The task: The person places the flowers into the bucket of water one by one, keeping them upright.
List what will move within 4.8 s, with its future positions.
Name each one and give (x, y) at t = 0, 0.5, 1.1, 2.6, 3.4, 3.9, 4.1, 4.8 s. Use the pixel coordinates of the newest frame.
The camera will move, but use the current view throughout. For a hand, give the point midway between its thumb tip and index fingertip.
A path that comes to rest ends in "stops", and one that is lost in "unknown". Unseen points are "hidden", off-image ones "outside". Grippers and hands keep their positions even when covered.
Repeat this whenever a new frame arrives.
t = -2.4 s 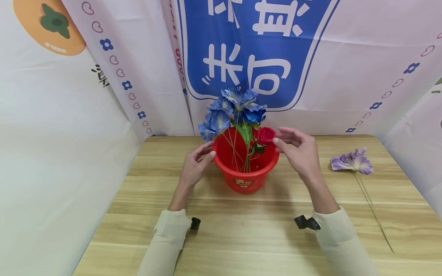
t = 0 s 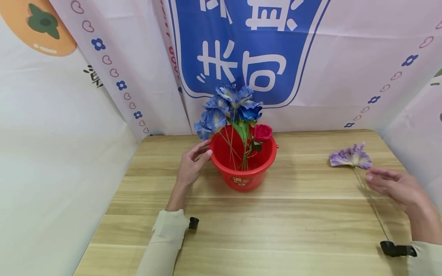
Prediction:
purple artificial flower: (352, 159) (352, 158) (352, 157) (347, 112) (334, 100) (331, 100) (328, 98) (319, 85)

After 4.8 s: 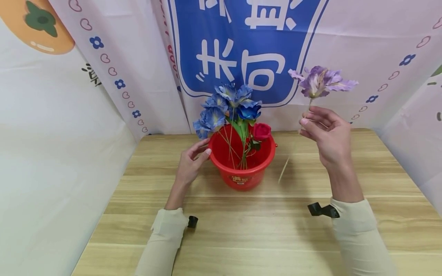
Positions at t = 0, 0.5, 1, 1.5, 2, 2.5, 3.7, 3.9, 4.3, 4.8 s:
purple artificial flower: (318, 84) (318, 72) (322, 62) (329, 52) (334, 39) (317, 57) (270, 88) (264, 85) (257, 83) (246, 76)
right hand: (297, 116) (293, 106) (295, 97) (297, 86) (301, 76) (286, 88) (258, 116) (253, 115) (244, 112) (235, 106)

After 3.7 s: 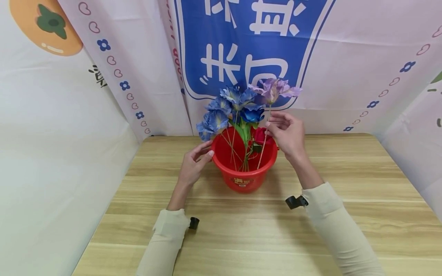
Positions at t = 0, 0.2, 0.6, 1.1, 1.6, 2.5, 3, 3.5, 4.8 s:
purple artificial flower: (273, 91) (267, 88) (260, 87) (250, 79) (249, 93) (252, 101) stops
right hand: (261, 119) (256, 118) (247, 115) (238, 108) (240, 121) (242, 122) (243, 121) (244, 122) (257, 124)

